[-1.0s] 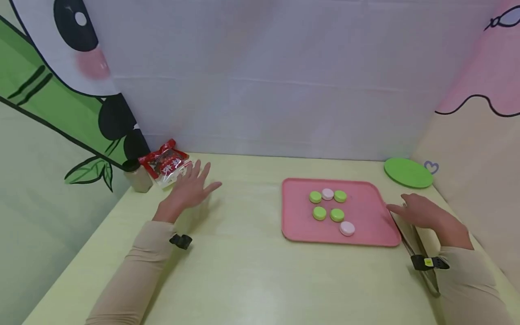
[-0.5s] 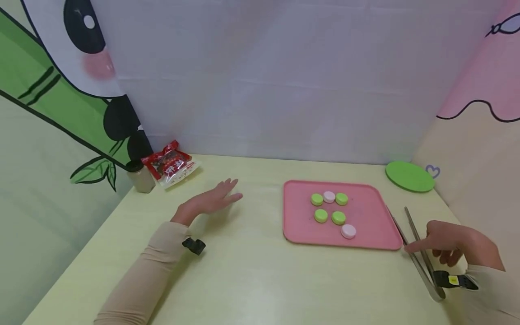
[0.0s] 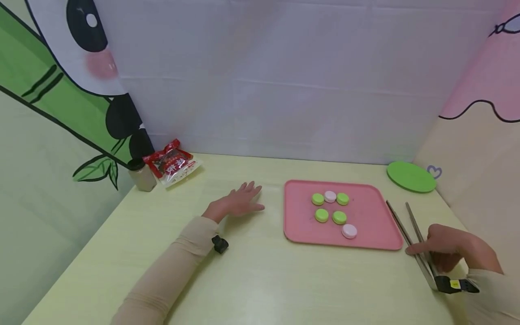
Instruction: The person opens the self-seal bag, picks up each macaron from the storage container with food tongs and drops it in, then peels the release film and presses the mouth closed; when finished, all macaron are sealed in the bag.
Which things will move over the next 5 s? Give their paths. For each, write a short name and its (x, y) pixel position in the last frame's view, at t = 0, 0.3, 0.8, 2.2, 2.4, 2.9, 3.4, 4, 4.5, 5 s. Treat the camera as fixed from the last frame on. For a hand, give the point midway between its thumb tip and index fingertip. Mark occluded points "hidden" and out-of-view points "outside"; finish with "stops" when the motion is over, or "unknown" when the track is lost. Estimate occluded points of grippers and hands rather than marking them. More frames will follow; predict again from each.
metal food tongs: (418, 247) (417, 237) (412, 226) (410, 226) (411, 226) (411, 226) (410, 226) (408, 225) (409, 218) (388, 200)
right hand: (410, 252) (409, 241) (403, 229) (402, 228) (401, 229) (402, 229) (402, 229) (400, 229) (403, 224) (391, 212)

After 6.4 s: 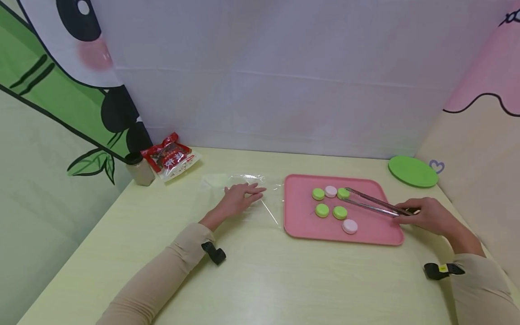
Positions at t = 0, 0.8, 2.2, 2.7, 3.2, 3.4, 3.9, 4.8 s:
metal food tongs: (381, 204) (379, 202) (324, 201) (302, 199) (290, 197) (287, 197) (286, 197) (274, 198)
green macaron: (344, 193) (344, 193) (289, 197) (269, 196) hidden hidden hidden hidden
right hand: (385, 215) (383, 213) (328, 211) (306, 211) (292, 208) (290, 207) (288, 207) (273, 206)

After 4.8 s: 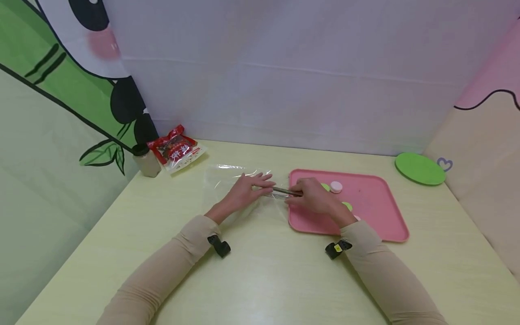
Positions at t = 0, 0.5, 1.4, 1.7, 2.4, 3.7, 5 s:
metal food tongs: (280, 192) (277, 190) (271, 185) (276, 190) (288, 194) (366, 190) (372, 196)
right hand: (279, 201) (277, 198) (269, 193) (275, 201) (285, 200) (367, 200) (376, 204)

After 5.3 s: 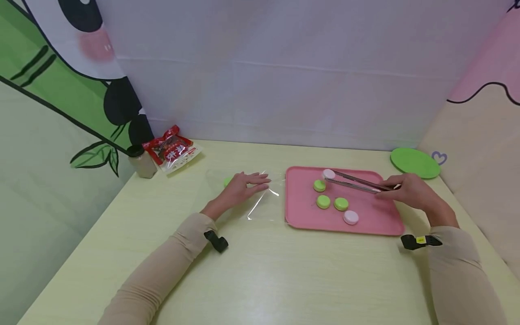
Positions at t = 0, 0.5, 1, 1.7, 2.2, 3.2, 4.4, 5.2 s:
metal food tongs: (364, 183) (327, 191) (306, 192) (282, 190) (278, 190) (269, 189) (272, 182) (271, 182)
pale pink macaron: (328, 174) (292, 187) (273, 190) hidden hidden hidden (243, 173) hidden
right hand: (367, 194) (334, 199) (309, 202) (283, 198) (276, 199) (269, 198) (271, 192) (271, 192)

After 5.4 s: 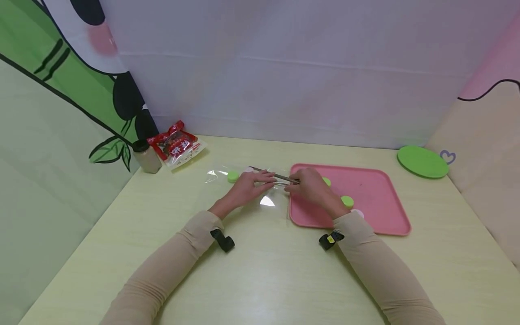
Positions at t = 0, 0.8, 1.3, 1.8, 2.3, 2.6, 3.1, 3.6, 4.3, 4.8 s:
metal food tongs: (279, 179) (319, 182) (355, 186) (359, 189) (359, 189) (354, 185) (325, 189) (305, 190) (292, 193) (282, 192)
green macaron: (326, 181) (326, 181) (326, 181) (326, 181) (324, 184) (319, 178) (292, 185) (273, 185) (259, 192) (246, 189)
right hand: (279, 189) (324, 191) (359, 192) (363, 194) (361, 195) (357, 192) (331, 196) (308, 196) (294, 197) (282, 198)

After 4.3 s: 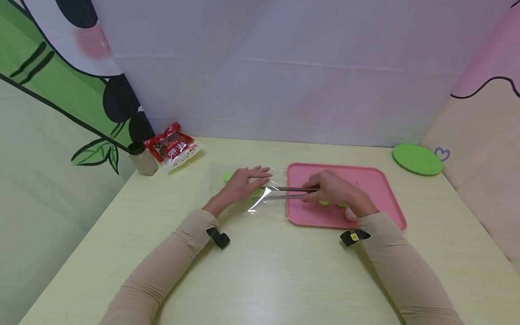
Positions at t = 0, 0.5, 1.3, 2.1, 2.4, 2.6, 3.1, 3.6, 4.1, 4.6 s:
metal food tongs: (291, 192) (281, 192) (265, 189) (257, 186) (268, 190) (280, 191) (320, 187) (368, 194) (397, 210) (397, 214)
green macaron: (257, 192) (244, 189) (225, 184) stops
right hand: (294, 197) (281, 198) (263, 194) (257, 193) (268, 194) (281, 196) (326, 198) (373, 201) (402, 213) (403, 216)

